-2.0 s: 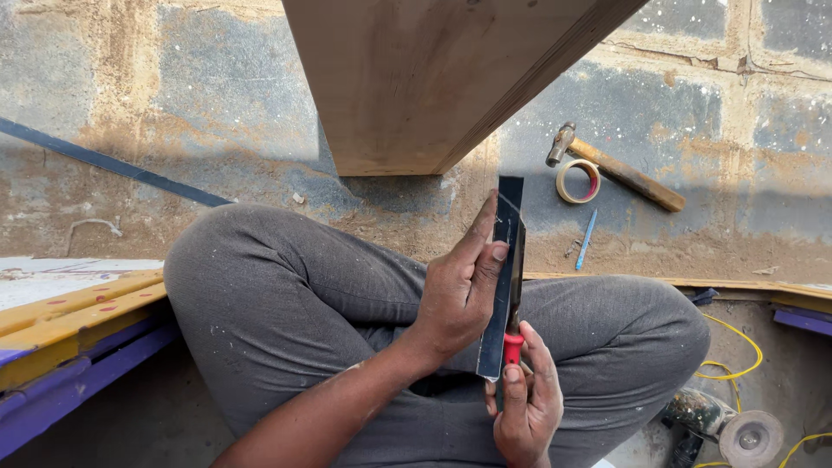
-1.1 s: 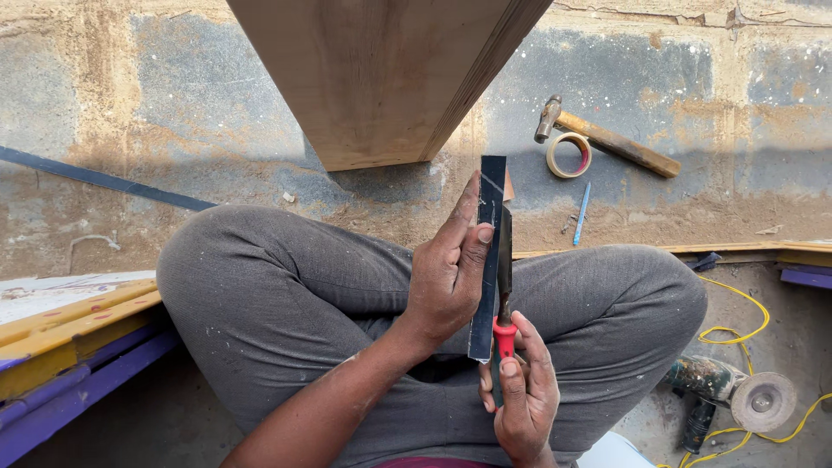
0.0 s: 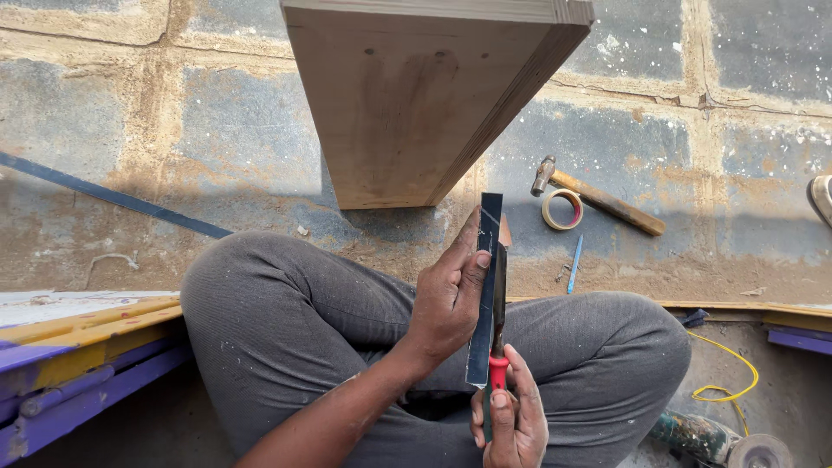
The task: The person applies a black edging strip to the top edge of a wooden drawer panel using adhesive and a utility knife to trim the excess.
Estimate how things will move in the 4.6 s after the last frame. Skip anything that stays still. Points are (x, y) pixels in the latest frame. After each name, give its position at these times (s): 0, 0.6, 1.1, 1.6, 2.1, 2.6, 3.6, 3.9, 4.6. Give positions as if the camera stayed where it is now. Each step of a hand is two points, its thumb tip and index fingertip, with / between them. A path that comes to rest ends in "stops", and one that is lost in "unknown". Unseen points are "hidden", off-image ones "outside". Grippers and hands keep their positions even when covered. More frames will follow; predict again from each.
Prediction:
short black edging strip: (485, 289) (494, 263) (515, 207) (534, 202) (529, 204) (539, 220) (536, 201) (537, 209) (537, 218)
chisel with red and green handle: (498, 364) (532, 341) (511, 394) (510, 415) (512, 413) (525, 398) (520, 409) (518, 407) (519, 388)
left hand: (497, 264)/(487, 212) (497, 268)/(484, 220) (522, 215)/(502, 190) (541, 207)/(522, 186) (536, 211)/(518, 187) (542, 228)/(526, 204) (540, 212)/(526, 189) (541, 215)/(527, 193) (540, 224)/(526, 202)
right hand: (509, 382)/(522, 339) (526, 378)/(546, 333) (516, 429)/(520, 383) (519, 449)/(522, 404) (519, 447)/(522, 402) (530, 431)/(533, 387) (527, 443)/(532, 398) (526, 441)/(532, 396) (526, 423)/(529, 377)

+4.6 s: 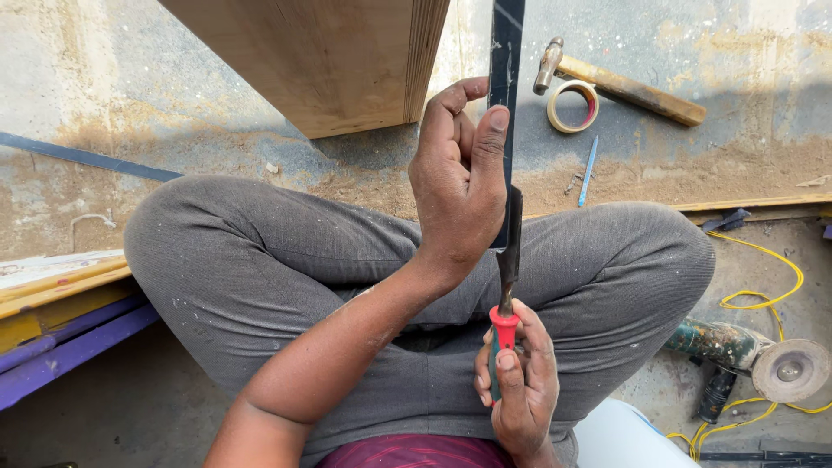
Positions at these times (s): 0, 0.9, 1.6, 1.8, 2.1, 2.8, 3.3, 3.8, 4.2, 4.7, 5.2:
short black edging strip: (502, 110) (500, 116) (492, 100) (488, 96) (491, 95) (515, 119) (521, 150) (522, 161) (589, 233) (540, 214) (524, 206)
chisel with red and green handle: (504, 316) (519, 313) (505, 343) (501, 345) (504, 347) (513, 325) (520, 294) (522, 296) (630, 221) (816, 261) (772, 269)
left hand: (504, 118)/(488, 91) (499, 127)/(485, 97) (489, 116)/(472, 83) (491, 110)/(474, 77) (502, 112)/(486, 81) (504, 118)/(490, 96) (519, 162)/(508, 142) (519, 165)/(507, 150) (580, 246)/(578, 221) (547, 212)/(576, 218) (531, 190)/(536, 215)
right hand: (510, 352)/(517, 303) (523, 351)/(532, 302) (508, 378)/(516, 335) (507, 376)/(517, 331) (514, 378)/(525, 331) (512, 369)/(521, 318) (530, 328)/(532, 280) (534, 323)/(539, 276) (631, 270)/(640, 217) (753, 300)/(791, 260) (743, 266)/(763, 262)

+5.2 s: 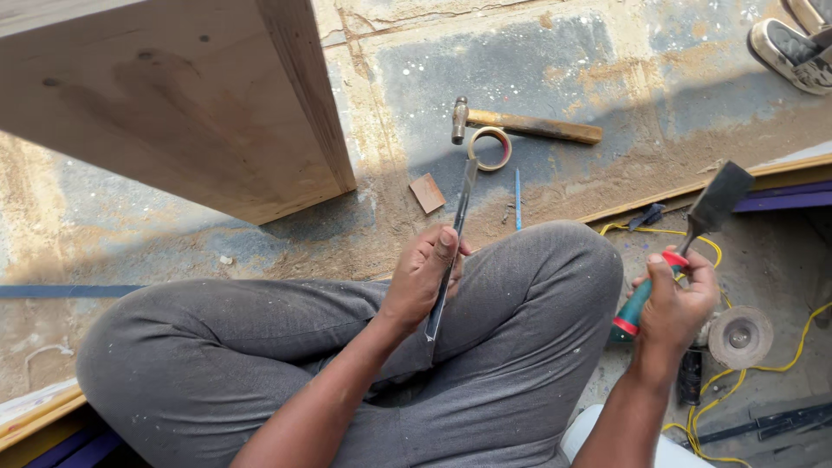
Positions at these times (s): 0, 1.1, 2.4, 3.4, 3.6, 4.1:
short black edging strip: (450, 251) (438, 220) outside outside outside outside
chisel with red and green handle: (677, 257) (586, 179) (561, 191) stops
left hand: (450, 237)/(463, 256) (446, 221)/(453, 212) outside outside outside outside
right hand: (656, 260)/(672, 252) (573, 164)/(590, 171) outside outside outside outside

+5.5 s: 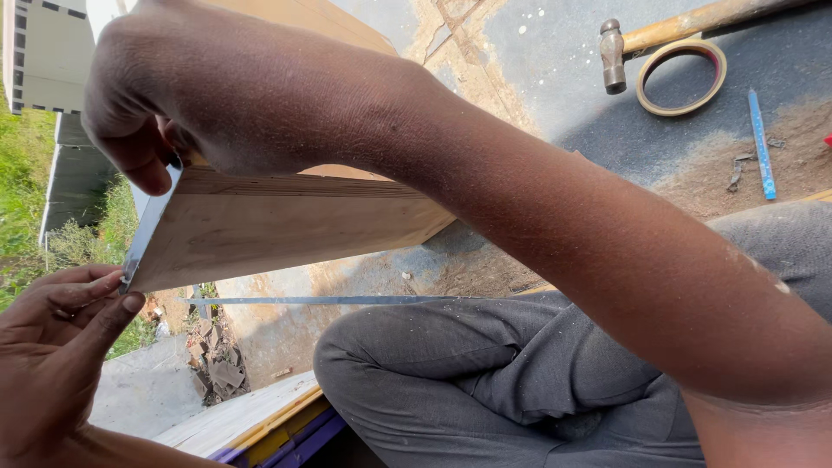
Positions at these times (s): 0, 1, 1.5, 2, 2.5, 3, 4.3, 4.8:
short black edging strip: (150, 224) (129, 239) (146, 230) (161, 222) (142, 225) (134, 218) hidden outside
left hand: (127, 296)/(113, 277) (128, 299)/(108, 280) (169, 265)/(150, 247) (146, 287)/(128, 272) (143, 281)/(126, 273) (141, 279)/(124, 265) (439, 328)/(443, 323) (331, 430)/(299, 326)
right hand: (173, 154)/(165, 169) (159, 168)/(152, 183) unknown

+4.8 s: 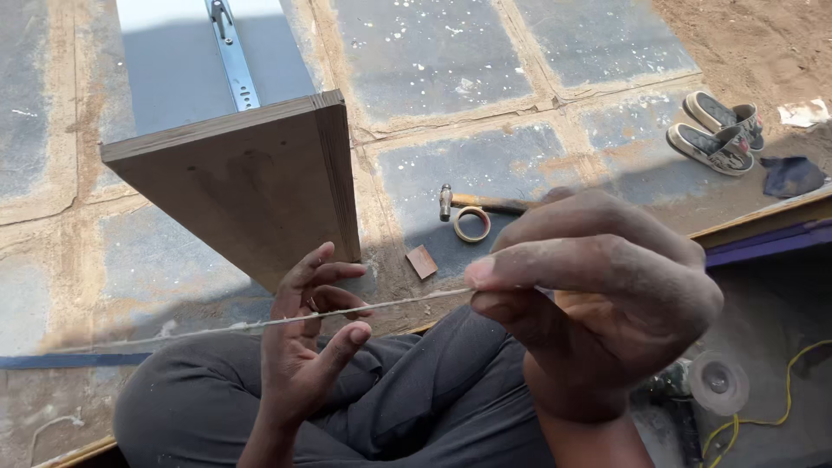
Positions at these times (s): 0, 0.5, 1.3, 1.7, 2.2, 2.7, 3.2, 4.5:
short black edging strip: (279, 322) (431, 415) outside outside outside (633, 441) (624, 447) outside
left hand: (361, 325)/(327, 255) (450, 328)/(429, 268) outside outside outside (672, 433)/(667, 436) (680, 453)/(672, 456) outside
right hand: (506, 316)/(512, 284) (536, 417)/(554, 394) outside outside outside outside outside outside

